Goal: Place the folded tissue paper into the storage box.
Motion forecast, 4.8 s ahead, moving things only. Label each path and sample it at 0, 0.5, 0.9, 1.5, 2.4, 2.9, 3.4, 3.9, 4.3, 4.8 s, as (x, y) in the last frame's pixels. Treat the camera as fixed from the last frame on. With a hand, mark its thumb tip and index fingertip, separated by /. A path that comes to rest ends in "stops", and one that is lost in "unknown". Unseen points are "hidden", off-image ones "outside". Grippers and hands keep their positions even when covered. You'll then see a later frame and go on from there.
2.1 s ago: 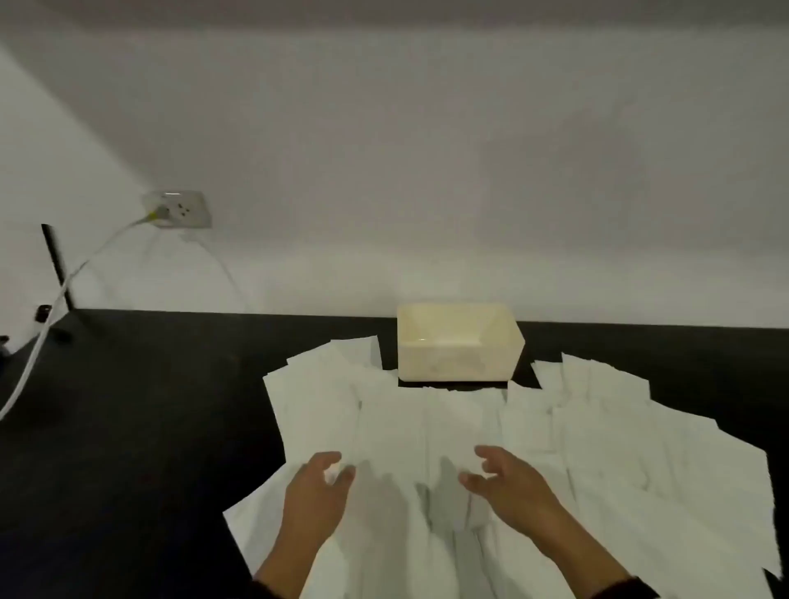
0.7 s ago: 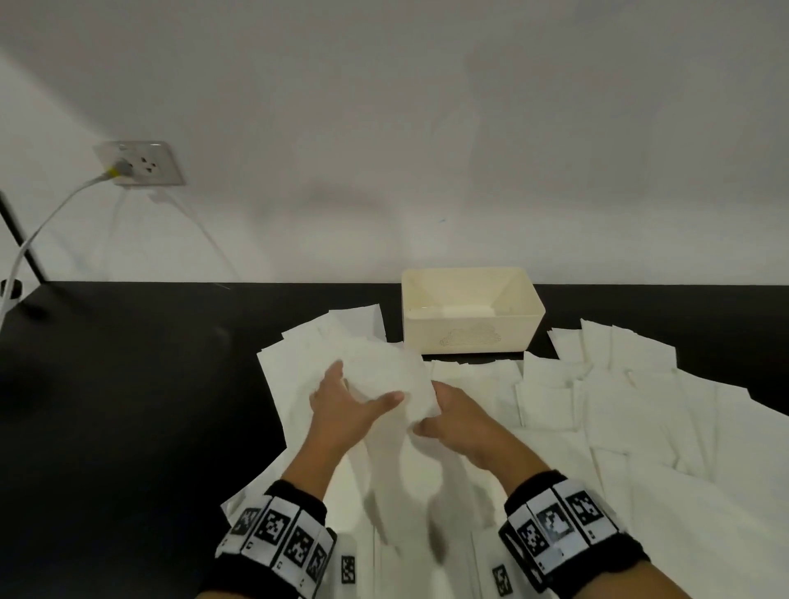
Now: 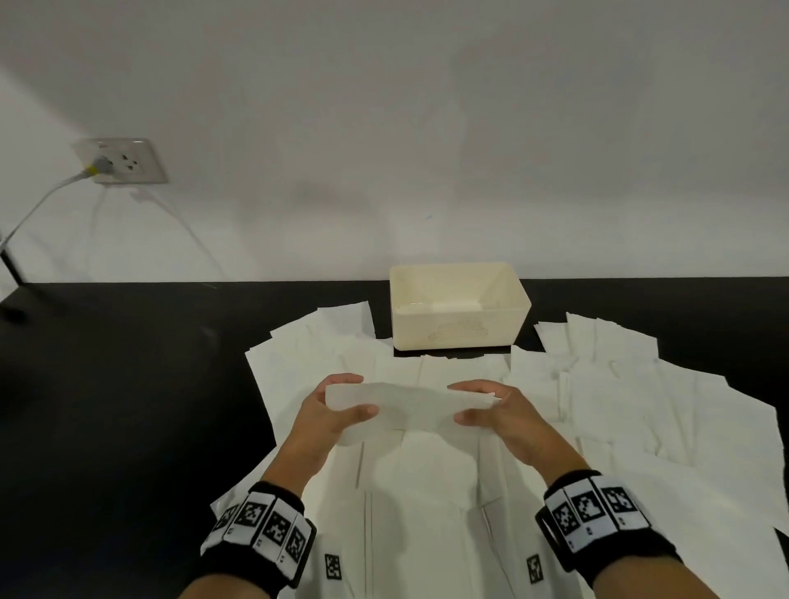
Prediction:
white folded tissue stack: (411, 409) (411, 408) (412, 401) (416, 401) (440, 296) (454, 303) (454, 314) (454, 304) stops
left hand: (383, 410)/(364, 379) (381, 405)/(363, 374) (387, 411)/(357, 365) (391, 414)/(360, 398) (385, 291)/(375, 283) (408, 282)/(410, 279) (412, 299)/(413, 304) (414, 282)/(406, 280) (369, 377)/(358, 376) (389, 381)/(381, 392)
right hand: (452, 420)/(448, 389) (451, 412)/(453, 394) (449, 415)/(452, 382) (450, 408)/(453, 385) (491, 284)/(501, 262) (495, 280)/(493, 286) (494, 301)/(494, 305) (485, 281)/(481, 283) (459, 390)/(483, 382) (459, 386)/(461, 369)

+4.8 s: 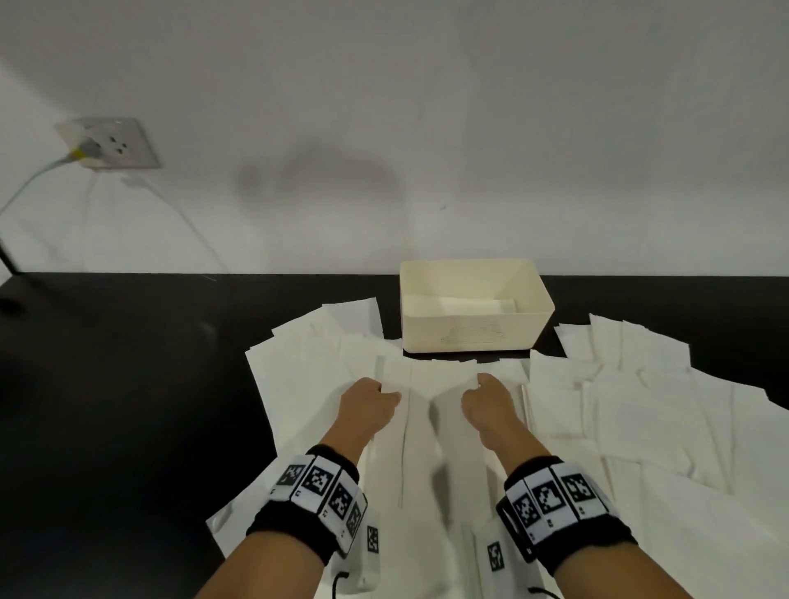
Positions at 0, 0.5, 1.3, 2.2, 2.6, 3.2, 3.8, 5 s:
white folded tissue stack: (432, 438) (419, 430) (433, 366) (439, 388) (449, 351) (469, 298) (468, 311) (467, 307)
left hand: (397, 389)/(389, 400) (408, 384)/(386, 378) (389, 368)/(369, 341) (407, 392)/(392, 368) (401, 343)/(393, 332) (420, 288)/(425, 282) (423, 302)/(422, 309) (295, 403)/(264, 405)
right hand: (474, 395)/(475, 376) (449, 390)/(458, 364) (481, 371)/(489, 360) (470, 399)/(477, 377) (502, 340)/(504, 325) (517, 283)/(507, 291) (509, 309)/(506, 317) (352, 404)/(368, 389)

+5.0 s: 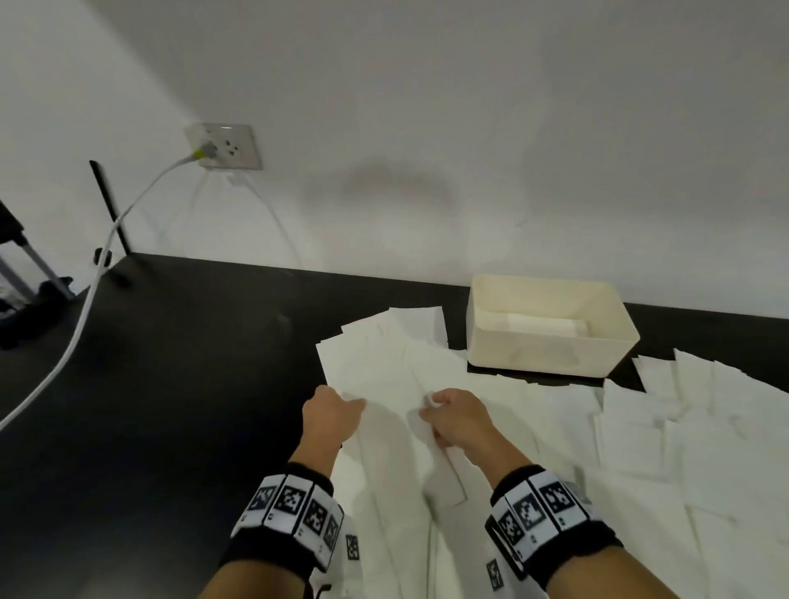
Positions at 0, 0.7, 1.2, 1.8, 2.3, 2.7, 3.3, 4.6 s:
white folded tissue: (397, 457) (444, 357) (558, 284) (542, 324) stops
left hand: (362, 398)/(332, 396) (448, 362)/(430, 301) (517, 268)/(490, 258) (493, 310)/(489, 320) (499, 310)/(496, 310) (492, 314)/(492, 316) (504, 297)/(494, 289) (457, 419)/(446, 395)
right hand: (417, 408)/(432, 395) (452, 365)/(463, 363) (600, 280)/(607, 259) (587, 308)/(581, 322) (586, 313)/(582, 325) (591, 310)/(584, 313) (565, 301)/(579, 294) (546, 447)/(561, 433)

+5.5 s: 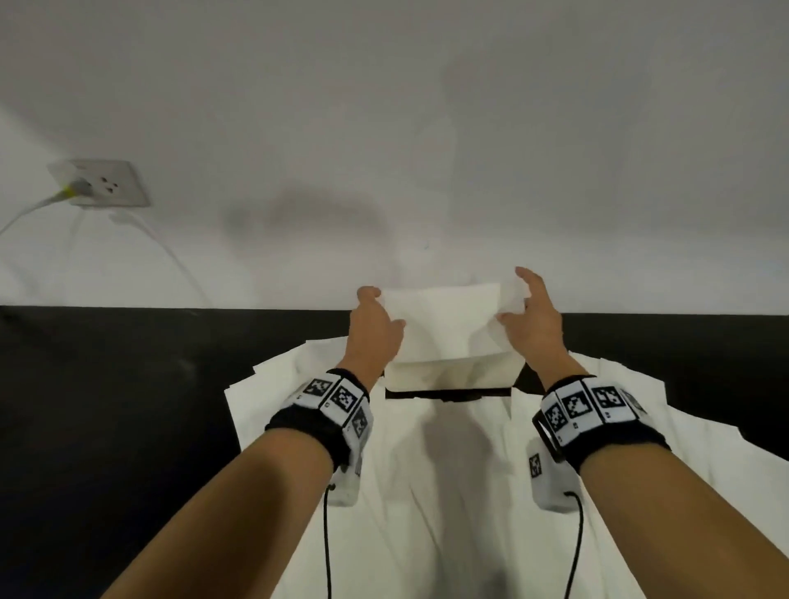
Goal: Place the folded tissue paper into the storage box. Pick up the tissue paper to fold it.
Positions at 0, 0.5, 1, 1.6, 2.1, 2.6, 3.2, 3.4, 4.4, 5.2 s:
white folded tissue: (450, 321) (452, 339) (448, 343) (441, 348) stops
white folded tissue stack: hidden hidden hidden hidden outside outside (302, 590) (302, 590) (317, 529) (311, 521)
left hand: (398, 316)/(378, 290) (402, 330)/(408, 329) (408, 338)/(409, 340) (358, 328)/(348, 316) (241, 523)/(218, 515) (237, 563)/(222, 556) (273, 535)/(263, 505) (277, 541)/(266, 512) (277, 495)/(269, 488) (287, 480)/(277, 469)
right hand: (504, 311)/(516, 268) (496, 326)/(494, 333) (484, 341)/(485, 351) (428, 329)/(432, 326) (346, 520)/(364, 477) (327, 528)/(343, 521) (325, 465)/(336, 469) (312, 481)/(328, 477) (380, 451)/(381, 463) (320, 481)/(340, 448)

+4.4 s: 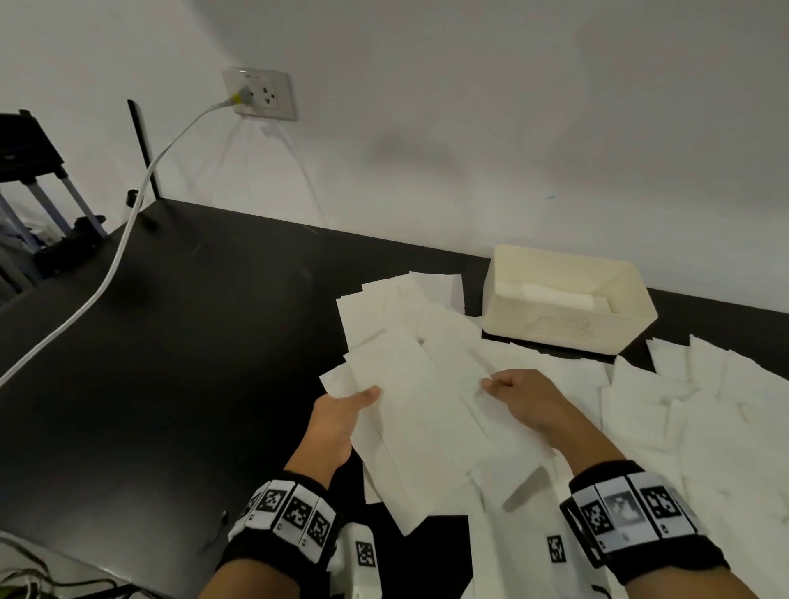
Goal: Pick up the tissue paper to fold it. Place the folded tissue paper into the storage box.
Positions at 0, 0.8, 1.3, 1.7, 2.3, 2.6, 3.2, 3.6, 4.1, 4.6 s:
white folded tissue stack: (413, 426) (408, 419) (434, 339) (466, 378) (468, 376) (475, 373) (478, 368) (472, 366) (563, 246) (565, 294)
left hand: (383, 390)/(375, 384) (394, 380)/(383, 370) (416, 339)/(414, 313) (415, 378)/(416, 347) (434, 374)/(410, 326) (435, 374)/(417, 329) (438, 370)/(433, 344) (436, 369)/(429, 350) (508, 236)/(482, 208) (515, 267)/(516, 272)
right hand: (479, 377)/(476, 389) (421, 387)/(438, 368) (463, 383)/(465, 367) (504, 394)/(506, 369) (500, 385)/(507, 364) (508, 389)/(513, 354) (509, 385)/(513, 363) (516, 383)/(519, 359) (623, 251)/(644, 231) (615, 285)/(609, 291)

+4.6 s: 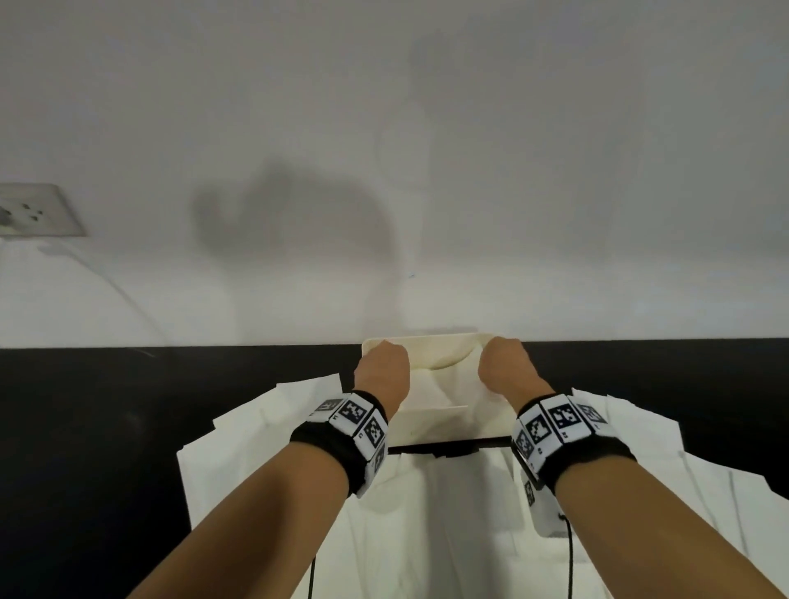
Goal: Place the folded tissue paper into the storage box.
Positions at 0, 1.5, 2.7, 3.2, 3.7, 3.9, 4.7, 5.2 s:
white folded tissue stack: hidden outside outside outside (313, 552) (339, 546) (347, 539) (349, 530)
left hand: (387, 364)/(391, 366) (250, 455)/(239, 447) (253, 583)/(245, 562) (247, 585)/(176, 535) (275, 528)/(256, 493) (301, 546)/(280, 515) (306, 536)/(296, 516) (304, 531)/(294, 509)
right hand: (492, 360)/(488, 365) (371, 460)/(376, 445) (269, 557)/(294, 534) outside/(264, 593) (387, 511)/(391, 499) (405, 538)/(401, 500) (399, 526)/(405, 500) (404, 518)/(410, 489)

